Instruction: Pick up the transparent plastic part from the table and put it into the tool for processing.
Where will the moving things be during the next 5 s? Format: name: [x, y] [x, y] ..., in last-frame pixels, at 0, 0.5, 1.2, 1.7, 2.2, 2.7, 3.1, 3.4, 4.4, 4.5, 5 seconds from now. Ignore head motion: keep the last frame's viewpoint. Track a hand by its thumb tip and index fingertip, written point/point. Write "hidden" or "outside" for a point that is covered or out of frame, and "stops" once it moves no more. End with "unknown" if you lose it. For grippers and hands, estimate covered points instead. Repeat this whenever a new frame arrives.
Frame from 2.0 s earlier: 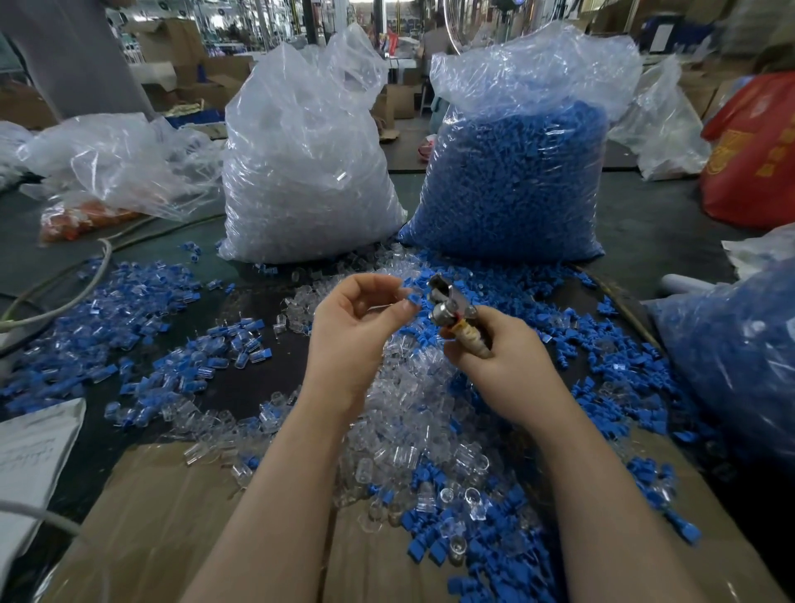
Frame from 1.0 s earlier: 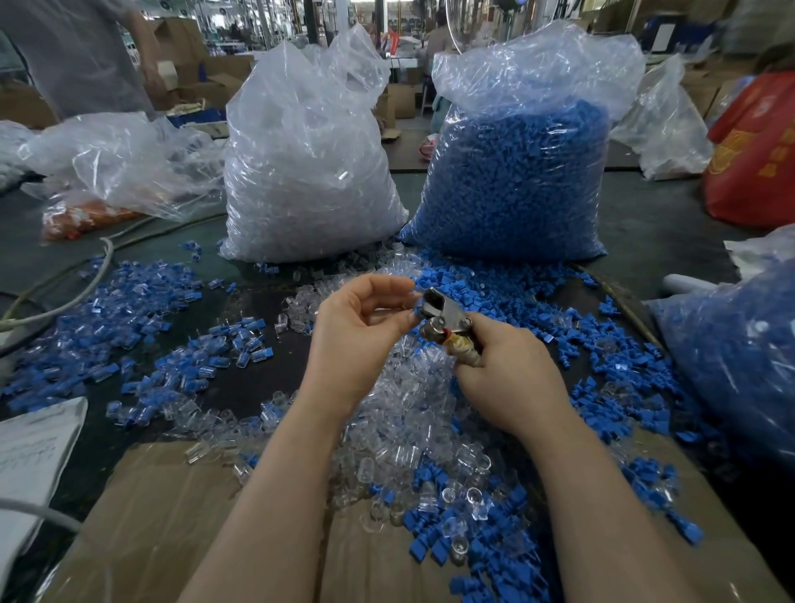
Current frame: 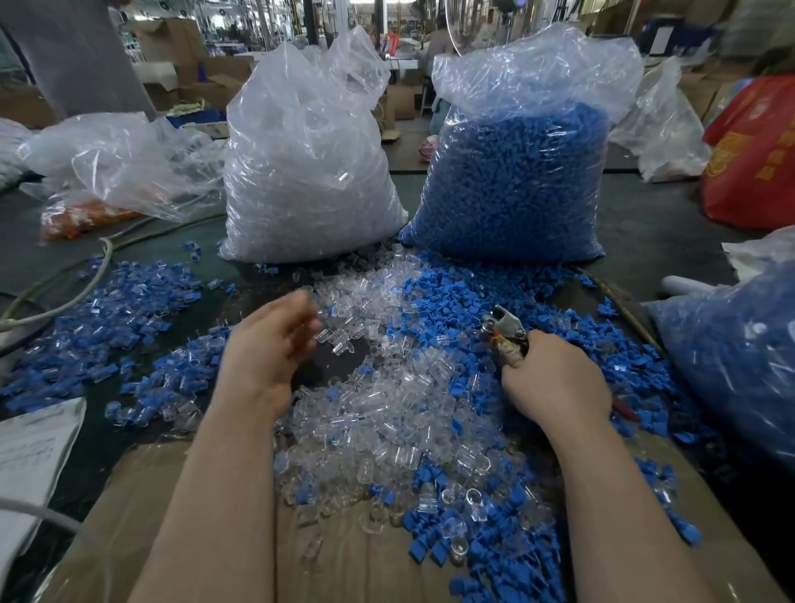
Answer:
metal pliers with yellow taped handle: [506, 338] [496, 334] [491, 338] [498, 325] [497, 320] [508, 338] [494, 343] [496, 323] [484, 299] [485, 297] [486, 292]
left hand: [305, 299]/[310, 301] [400, 354]/[405, 353] [414, 361]/[416, 346] [411, 343]/[411, 338] [406, 340]/[414, 325] [415, 355]/[403, 323] [408, 348]/[406, 349] [401, 363]/[403, 346] [433, 323]/[428, 299] [434, 322]/[431, 300] [445, 329]/[429, 295]
right hand: [512, 358]/[526, 363] [495, 352]/[512, 348] [494, 354]/[509, 350] [498, 335]/[513, 348] [501, 342]/[505, 343] [516, 366]/[529, 363] [504, 368]/[515, 367] [502, 343]/[518, 347] [460, 318]/[455, 312] [460, 316]/[454, 313] [452, 305]/[453, 300]

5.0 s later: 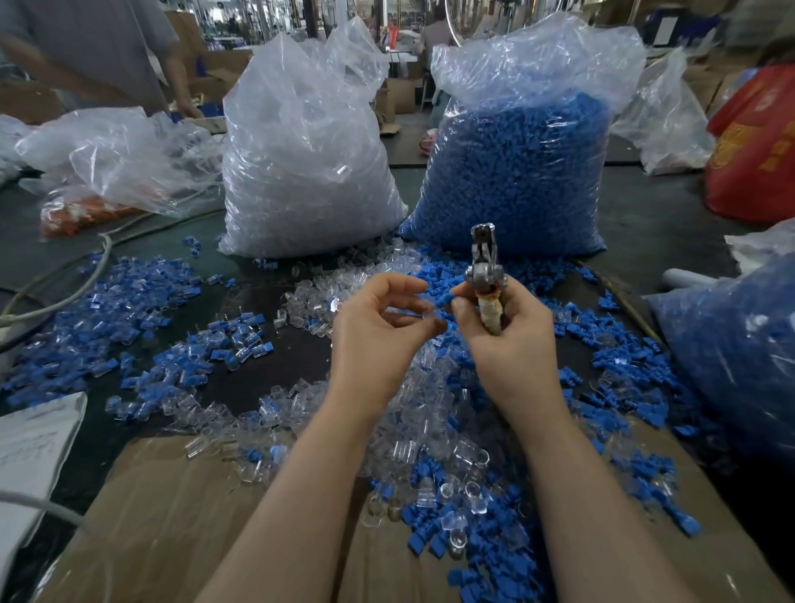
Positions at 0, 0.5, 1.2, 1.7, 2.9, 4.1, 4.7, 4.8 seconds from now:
metal pliers with yellow taped handle: [487, 286] [479, 289] [482, 289] [481, 289] [457, 323] [454, 325] [498, 309] [505, 313]
small clear plastic part with blue insert: [434, 313] [434, 302] [440, 297] [441, 299] [422, 292] [421, 299] [225, 326] hidden
left hand: [445, 323]/[429, 289] [444, 314]/[434, 287] [446, 309]/[437, 298] [444, 308]/[435, 298] [423, 306]/[412, 278] [421, 309]/[415, 280] [222, 325]/[233, 313] [201, 338]/[219, 319]
right hand: [452, 298]/[454, 294] [446, 300]/[451, 301] [451, 301]/[458, 302] [449, 303]/[453, 304] [456, 341]/[447, 327] [461, 345]/[450, 328] [498, 331]/[501, 326] [511, 333]/[517, 333]

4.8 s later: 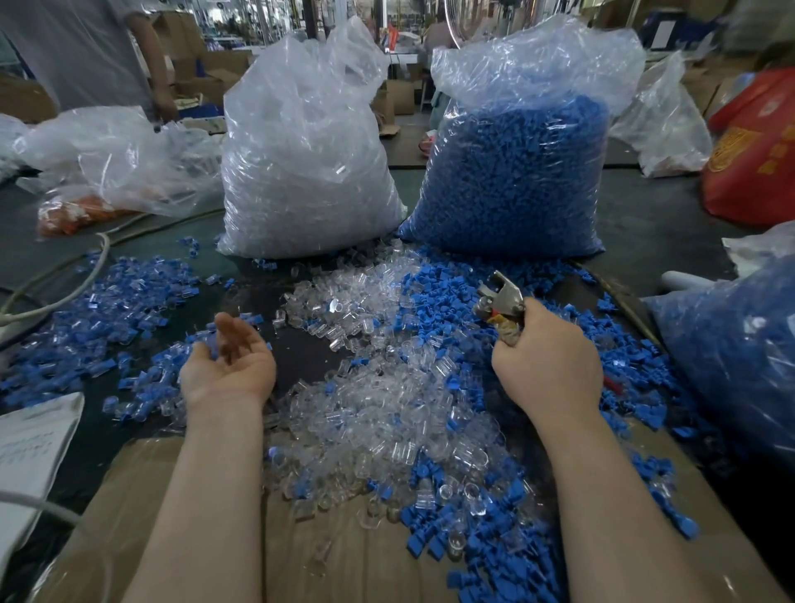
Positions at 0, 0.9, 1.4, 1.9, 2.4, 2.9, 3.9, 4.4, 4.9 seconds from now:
metal pliers with yellow taped handle: [504, 315] [503, 333] [492, 339] [488, 340] [497, 312] [495, 295] [473, 300] [471, 302] [489, 294]
small clear plastic part with blue insert: hidden hidden hidden hidden [389, 311] [413, 305] [431, 306] [429, 306] [422, 297]
left hand: [199, 338]/[217, 319] [366, 352]/[366, 337] [371, 347]/[378, 342] [377, 338]/[379, 342] [387, 315]/[384, 310] [420, 323]/[421, 300] [432, 322]/[428, 301] [435, 319]/[428, 299] [430, 310]/[421, 288]
right hand: [510, 334]/[516, 334] [508, 353]/[523, 357] [498, 355]/[510, 355] [489, 358]/[503, 364] [486, 324]/[499, 324] [464, 313]/[465, 300] [436, 307]/[449, 309] [439, 309]/[446, 311] [458, 300]/[457, 304]

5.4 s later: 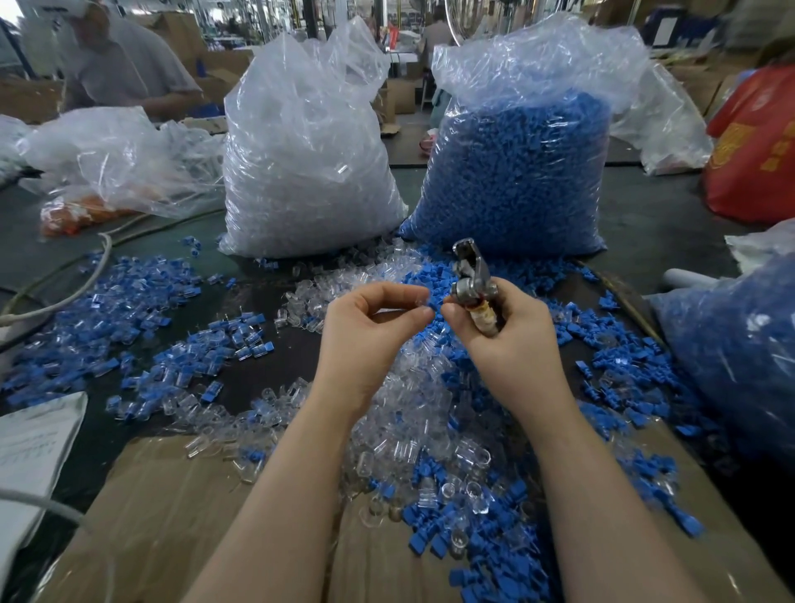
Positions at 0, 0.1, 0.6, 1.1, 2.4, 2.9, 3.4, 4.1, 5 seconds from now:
metal pliers with yellow taped handle: [477, 298] [471, 301] [469, 303] [456, 324] [455, 328] [457, 328] [456, 328] [431, 314] [470, 327]
small clear plastic part with blue insert: [431, 302] [435, 303] [428, 303] [416, 294] [390, 290] hidden hidden hidden hidden
left hand: [434, 313]/[428, 295] [438, 314]/[432, 298] [431, 314]/[430, 298] [418, 308]/[407, 281] [390, 300]/[384, 271] [192, 339]/[201, 320] [376, 265]/[383, 278] [426, 317]/[395, 271] [425, 367]/[412, 326]
right hand: [444, 306]/[450, 304] [437, 311]/[446, 306] [440, 311]/[443, 311] [434, 335]/[441, 329] [451, 341]/[455, 335] [451, 343]/[462, 343] [454, 348]/[466, 343] [462, 350]/[465, 310] [483, 359]/[496, 358]

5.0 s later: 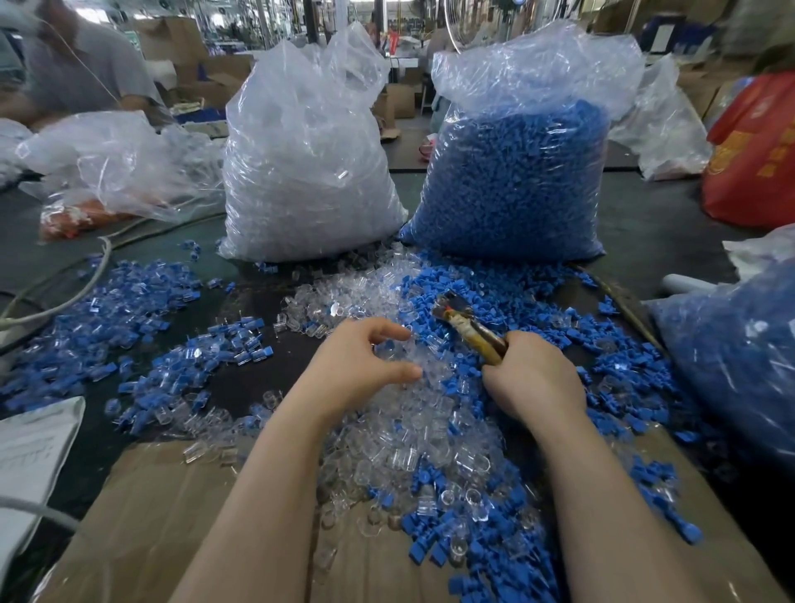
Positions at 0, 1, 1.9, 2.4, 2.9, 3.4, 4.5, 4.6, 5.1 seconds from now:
metal pliers with yellow taped handle: [472, 332] [437, 299] [456, 277] [474, 267] [477, 267] [502, 256] [458, 271] [457, 271] [464, 268]
left hand: [427, 372]/[415, 331] [431, 329]/[435, 323] [431, 325]/[437, 319] [442, 373]/[438, 352] [448, 376]/[461, 370] [431, 316]/[433, 294] stops
right hand: [485, 364]/[497, 363] [433, 340]/[446, 342] [439, 318]/[441, 315] [454, 310]/[454, 316] [452, 307]/[457, 317] [459, 299]/[459, 299] [445, 313]/[456, 323] [443, 311]/[447, 323] [439, 307]/[442, 317]

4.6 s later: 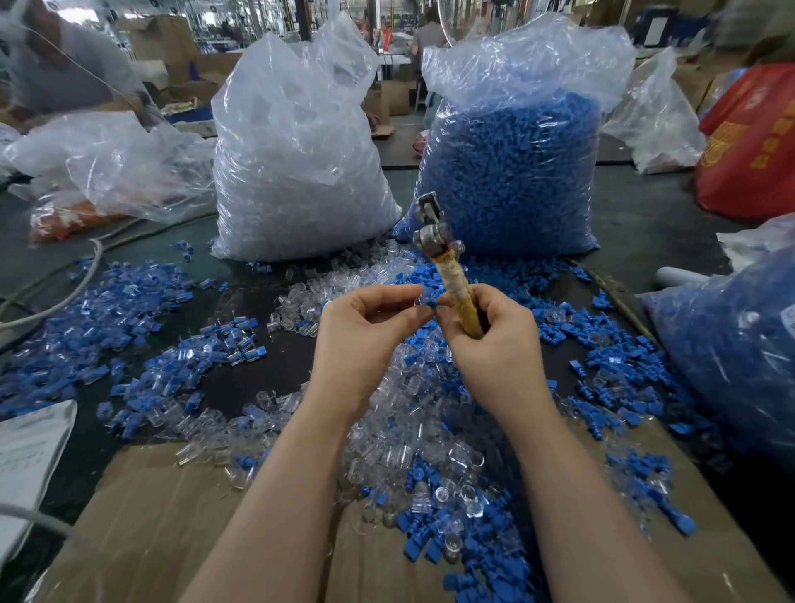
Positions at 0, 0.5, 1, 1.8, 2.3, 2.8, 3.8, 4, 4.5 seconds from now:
metal pliers with yellow taped handle: [448, 266] [455, 263] [473, 268] [431, 317] [428, 320] stops
small clear plastic part with blue insert: [422, 300] [423, 299] [411, 287] [386, 286] [383, 285] [385, 289] [381, 290] [386, 293] [386, 297]
left hand: [428, 313]/[423, 290] [427, 311]/[422, 288] [410, 296]/[406, 277] [385, 294]/[379, 271] [383, 293]/[378, 273] [384, 297]/[381, 280] [381, 301]/[377, 282] [384, 303]/[381, 283] [385, 307]/[382, 288]
right hand: [435, 307]/[439, 319] [430, 302]/[434, 313] [451, 326]/[456, 315] [437, 366]/[446, 345] [450, 367]/[447, 347] [447, 370]/[447, 350] [446, 368]/[444, 351] [447, 368]/[443, 348] [455, 372]/[446, 343]

